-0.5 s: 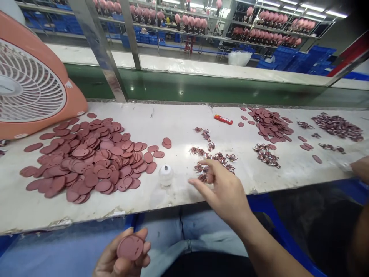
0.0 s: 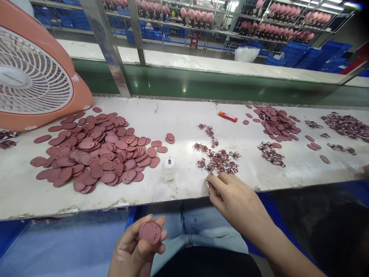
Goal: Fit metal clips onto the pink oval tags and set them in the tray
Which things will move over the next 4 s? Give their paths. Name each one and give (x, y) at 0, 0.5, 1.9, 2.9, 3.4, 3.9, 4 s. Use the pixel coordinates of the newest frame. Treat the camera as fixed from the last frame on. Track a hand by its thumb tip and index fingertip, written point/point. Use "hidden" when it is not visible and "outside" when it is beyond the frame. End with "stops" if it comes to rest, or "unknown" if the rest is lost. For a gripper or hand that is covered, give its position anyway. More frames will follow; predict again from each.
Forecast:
pink oval tag: hidden (156, 231) (173, 251) (170, 248) (165, 272) (163, 258) (163, 254)
small dark red and white clip: (209, 185) (215, 183) (182, 248) (176, 250) outside outside outside
right hand: (215, 187)/(210, 188) (215, 185)/(213, 184) (187, 252)/(184, 266) (185, 250)/(181, 266) unknown

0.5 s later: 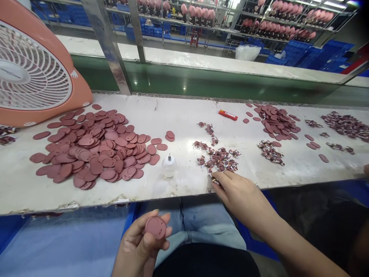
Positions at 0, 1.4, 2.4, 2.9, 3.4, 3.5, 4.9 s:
pink oval tag: (155, 227) (173, 246) (170, 243) (164, 265) (162, 252) (163, 249) (138, 217)
small dark red and white clip: (214, 180) (181, 243) (176, 245) outside (173, 276) (173, 273) (131, 231)
left hand: (158, 225)/(155, 213) (169, 239)/(177, 249) (167, 233)/(177, 236) (169, 275)/(169, 250) (161, 261)/(173, 241) (162, 256)/(172, 240) (138, 239)/(133, 237)
right hand: (214, 183)/(212, 182) (186, 246)/(183, 260) (184, 245)/(180, 260) unknown

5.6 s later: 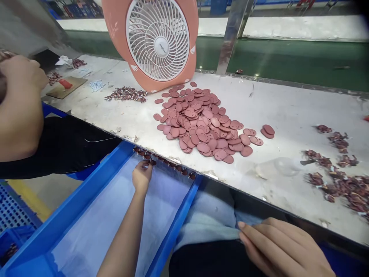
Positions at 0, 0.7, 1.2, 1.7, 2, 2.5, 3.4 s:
small dark red and white clip: (146, 163) (144, 161) (146, 161) (143, 160) (141, 159) (140, 158) hidden
left hand: (151, 162)/(148, 160) (149, 160)/(145, 158) (151, 162)/(147, 160) (148, 160)/(144, 158) (145, 158)/(141, 156) (145, 158)/(140, 156) unknown
right hand: (246, 231)/(240, 230) (252, 225)/(247, 225) (252, 223)/(249, 224) (255, 224)/(251, 225) (254, 223)/(248, 223) (257, 223)/(252, 223) (285, 205)/(296, 199)

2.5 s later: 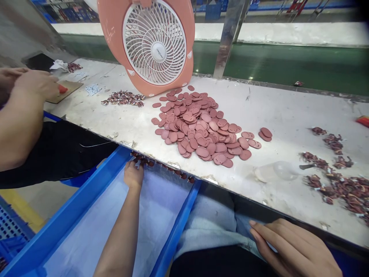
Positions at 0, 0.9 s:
right hand: (259, 229)/(254, 230) (286, 210)/(298, 204)

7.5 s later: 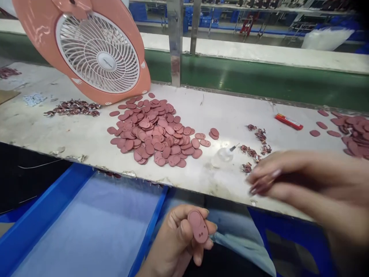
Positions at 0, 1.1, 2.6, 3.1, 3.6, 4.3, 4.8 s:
pink oval tag: (198, 227) (218, 252) (220, 261) (216, 258) (214, 253) (205, 246) (203, 250)
small dark red and white clip: (262, 185) (230, 253) outside outside outside (215, 252) (213, 263)
left hand: (188, 219)/(205, 214) (210, 240)/(223, 255) (224, 273)/(232, 258) (218, 265)/(227, 256) (216, 254)/(228, 263) (203, 226)/(219, 246) (200, 236)/(214, 248)
right hand: (268, 178)/(262, 168) (238, 258)/(233, 266) unknown

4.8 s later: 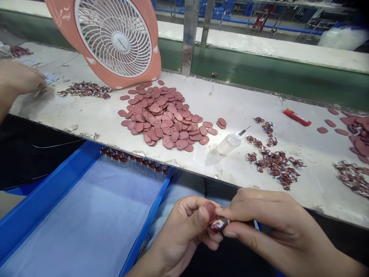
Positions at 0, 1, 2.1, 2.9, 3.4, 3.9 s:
pink oval tag: (210, 214) (208, 180) (124, 159) (124, 159) hidden hidden
small dark red and white clip: (219, 224) (203, 193) (122, 165) (122, 163) hidden hidden
needle-tip glue bottle: (229, 144) (229, 144) (229, 144) (229, 144) (229, 144) (217, 182)
left hand: (209, 202)/(219, 215) (196, 204)/(191, 192) (127, 166)/(124, 164) (123, 164)/(117, 163) (179, 168)/(174, 149) (196, 201)/(203, 199)
right hand: (225, 228)/(227, 240) (214, 200)/(208, 191) unknown

